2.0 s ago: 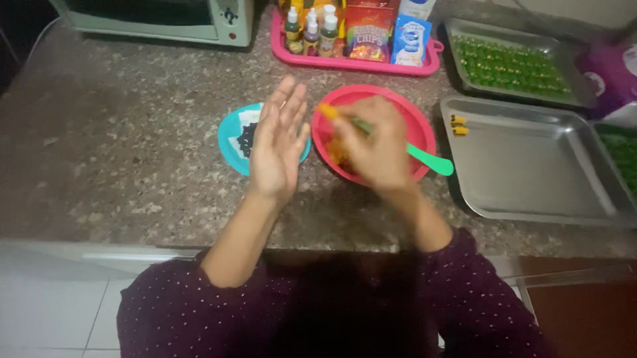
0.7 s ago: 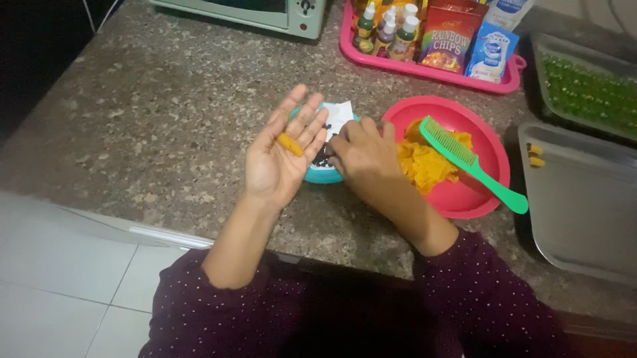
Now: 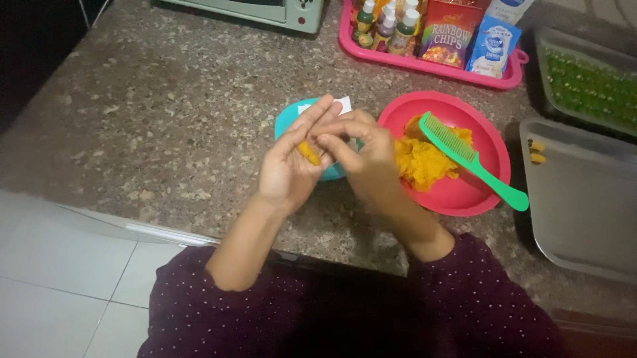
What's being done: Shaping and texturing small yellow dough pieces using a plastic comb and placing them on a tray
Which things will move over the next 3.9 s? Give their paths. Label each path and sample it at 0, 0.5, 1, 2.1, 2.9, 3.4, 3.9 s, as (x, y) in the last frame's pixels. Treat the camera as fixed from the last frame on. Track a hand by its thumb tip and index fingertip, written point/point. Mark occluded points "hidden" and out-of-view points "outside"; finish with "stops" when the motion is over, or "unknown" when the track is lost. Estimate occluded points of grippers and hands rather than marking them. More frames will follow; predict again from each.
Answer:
small yellow dough roll: (309, 153) (300, 149) (288, 148) (292, 149) (296, 151) (295, 152) (308, 156)
left hand: (305, 127)/(326, 98) (294, 124)/(322, 100) (287, 122)/(303, 87) (280, 123)/(302, 88) (285, 125)/(301, 90) (292, 133)/(307, 97) (294, 136)/(314, 97)
right hand: (317, 137)/(315, 129) (309, 151)/(299, 135) (339, 131)/(344, 123) (322, 156)/(328, 151) (308, 145)/(313, 138) (289, 159)/(298, 154) (291, 158)/(302, 147)

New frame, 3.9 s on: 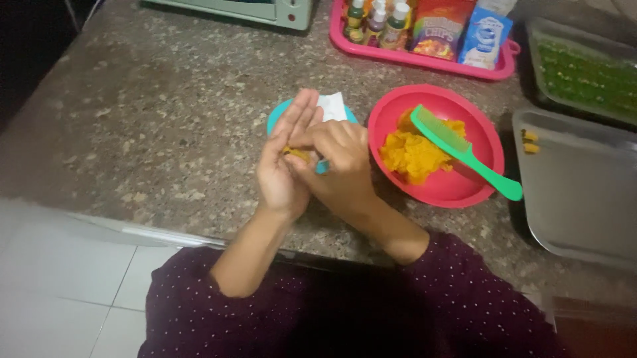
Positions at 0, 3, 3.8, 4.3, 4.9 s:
small yellow dough roll: (297, 153) (511, 153) (531, 160) stops
left hand: (284, 134)/(303, 94) (320, 90)/(328, 59) (359, 121)/(356, 98) (396, 135)/(401, 102) (392, 112)/(393, 84)
right hand: (281, 157)/(291, 145) (522, 157)/(520, 149) (397, 174)/(393, 145) (391, 152)/(396, 146) (383, 165)/(394, 140)

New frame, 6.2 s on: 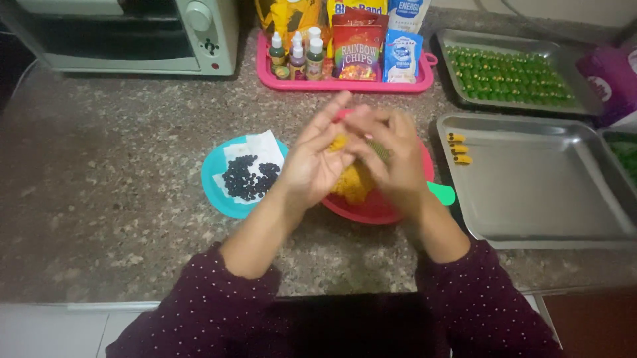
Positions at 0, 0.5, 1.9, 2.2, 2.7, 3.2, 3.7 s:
small yellow dough roll: (337, 143) (317, 137) (329, 157) (330, 164) (349, 145) (335, 138) (321, 131)
left hand: (337, 125)/(346, 93) (318, 121)/(310, 87) (294, 115)/(353, 100) (295, 118)/(348, 115) (344, 132)/(362, 120) (351, 138)/(361, 119) (311, 110)/(336, 102)
right hand: (344, 146)/(344, 119) (335, 177)/(338, 164) (325, 167)/(325, 146) (327, 175)/(328, 154) (336, 156)/(347, 133) (348, 152)/(350, 142) (361, 131)/(365, 131)

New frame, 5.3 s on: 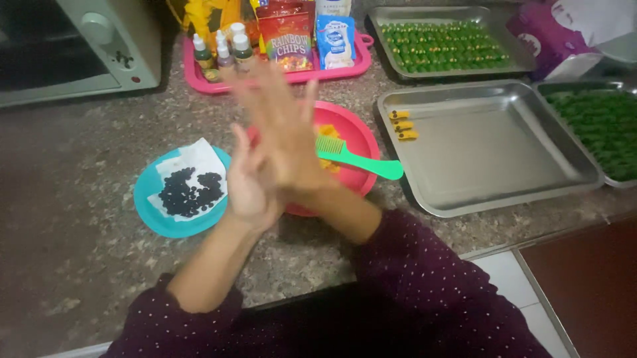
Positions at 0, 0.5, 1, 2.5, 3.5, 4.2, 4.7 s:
small yellow dough roll: hidden hidden (275, 163) (277, 139) (301, 108) (282, 118) hidden
green plastic comb: (348, 156) (348, 156) (348, 156) (348, 156) (321, 161) (281, 136) (289, 137)
left hand: (236, 147)/(275, 109) (220, 210)/(249, 145) (252, 125)/(288, 123) (266, 121)/(278, 90) (278, 123)/(254, 96) (260, 111)/(276, 110) (272, 121)/(278, 110)
right hand: (254, 152)/(239, 78) (268, 167)/(232, 81) (247, 118)/(264, 51) (284, 108)/(275, 70) (295, 117)/(296, 101) (282, 128)/(275, 103) (247, 97)/(239, 61)

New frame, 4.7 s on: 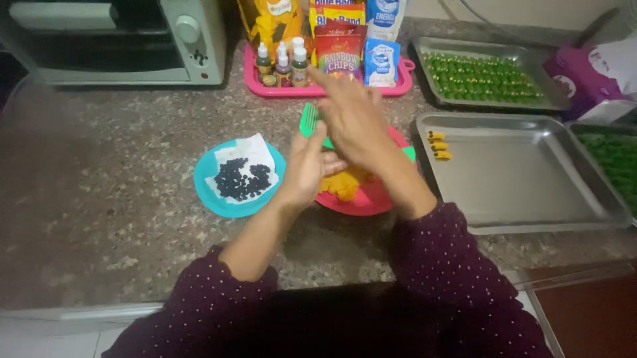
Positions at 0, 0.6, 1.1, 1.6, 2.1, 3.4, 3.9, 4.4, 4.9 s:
small yellow dough roll: hidden hidden (329, 134) (342, 136) (321, 116) (296, 134) (252, 132) (192, 147) (194, 152)
green plastic comb: (350, 139) (340, 144) (339, 137) (351, 154) (329, 130) (357, 153) stops
left hand: (325, 125)/(329, 117) (334, 131)/(340, 121) (318, 119)/(324, 118) (336, 130)/(338, 119) (300, 110)/(307, 109) (275, 98)/(320, 94) (254, 102)/(277, 85) (169, 116)/(200, 93) (173, 123)/(200, 94)
right hand: (317, 101)/(309, 70) (334, 91)/(325, 77) (343, 106)/(323, 80) (340, 94)/(333, 68) (316, 127)/(318, 106) (297, 158)/(295, 119) (302, 150)/(304, 130) (253, 173)/(249, 169) (247, 182)/(250, 176)

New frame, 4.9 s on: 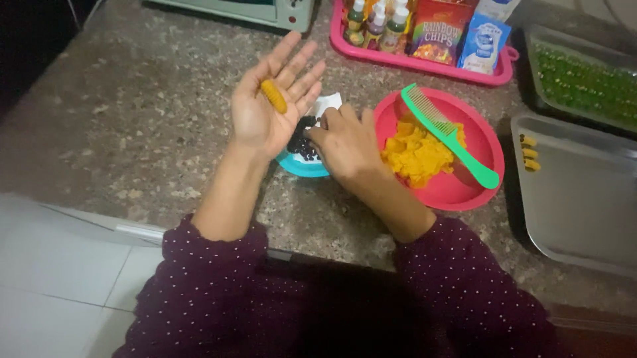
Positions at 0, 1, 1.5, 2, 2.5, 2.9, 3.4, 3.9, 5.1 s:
small yellow dough roll: (274, 96) (313, 120) (309, 119) (303, 113) (272, 98) (275, 99) (282, 101) (298, 109) (303, 115)
left hand: (263, 60)/(295, 34) (317, 89)/(350, 69) (311, 77)/(344, 63) (302, 71)/(325, 46) (258, 61)/(277, 33) (259, 62)/(283, 34) (270, 65)/(294, 36) (296, 76)/(316, 49) (279, 80)/(327, 47)
right hand: (312, 141)/(315, 136) (322, 111)/(321, 107) (339, 102)/(327, 94) (331, 112)/(336, 106) (428, 86)/(432, 83) (332, 123)/(327, 118) (327, 124)/(331, 126) (307, 118)/(308, 114) (405, 113)/(415, 116)

